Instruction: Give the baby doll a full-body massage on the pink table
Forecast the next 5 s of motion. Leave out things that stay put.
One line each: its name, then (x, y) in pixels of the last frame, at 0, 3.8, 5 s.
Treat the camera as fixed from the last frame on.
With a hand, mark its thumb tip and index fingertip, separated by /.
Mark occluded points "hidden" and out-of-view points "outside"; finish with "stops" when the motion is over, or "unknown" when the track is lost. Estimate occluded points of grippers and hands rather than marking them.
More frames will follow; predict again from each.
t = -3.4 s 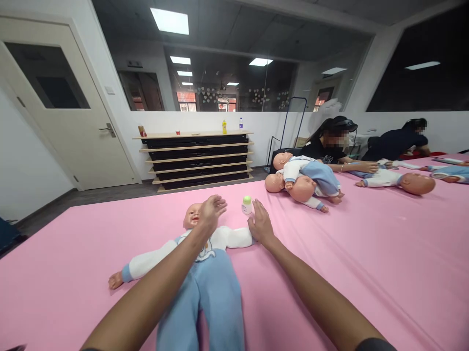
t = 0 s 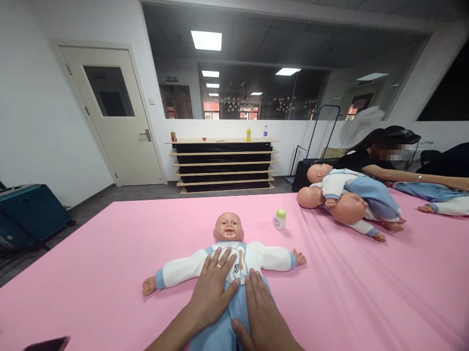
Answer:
left hand: (238, 279)/(239, 254) (236, 328)/(236, 296) (215, 325)/(213, 290)
right hand: (234, 323)/(244, 281) (234, 288)/(236, 257) (220, 294)/(217, 267)

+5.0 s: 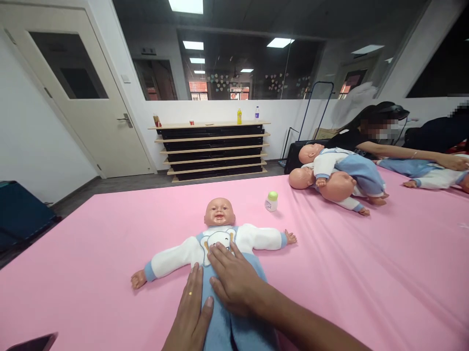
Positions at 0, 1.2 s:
left hand: (207, 306)/(203, 275) (209, 274)/(210, 249)
right hand: (210, 279)/(206, 253) (213, 300)/(209, 264)

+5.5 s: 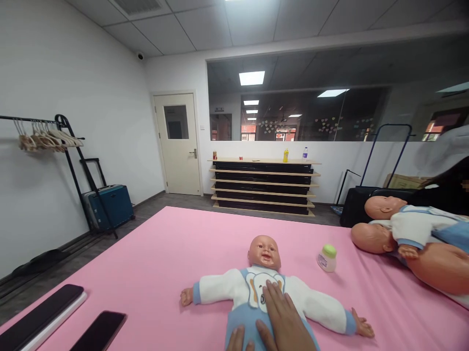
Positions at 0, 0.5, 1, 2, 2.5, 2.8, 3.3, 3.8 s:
right hand: (261, 325)/(261, 289) (284, 340)/(292, 317) unknown

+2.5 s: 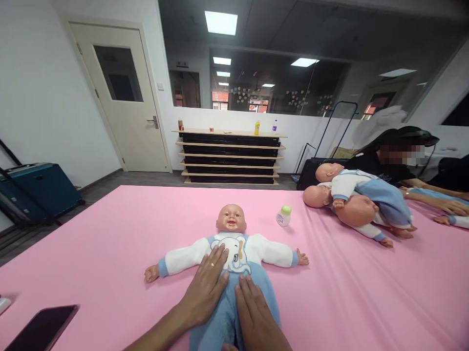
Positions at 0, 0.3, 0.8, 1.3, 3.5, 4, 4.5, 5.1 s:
left hand: (227, 276)/(230, 251) (218, 319)/(215, 285) (254, 320)/(259, 278) (228, 279)/(228, 250) (227, 211)/(226, 207) unknown
right hand: (224, 342)/(233, 285) (227, 281)/(224, 254) (250, 306)/(255, 271) (248, 346)/(256, 293) (234, 213)/(237, 202) stops

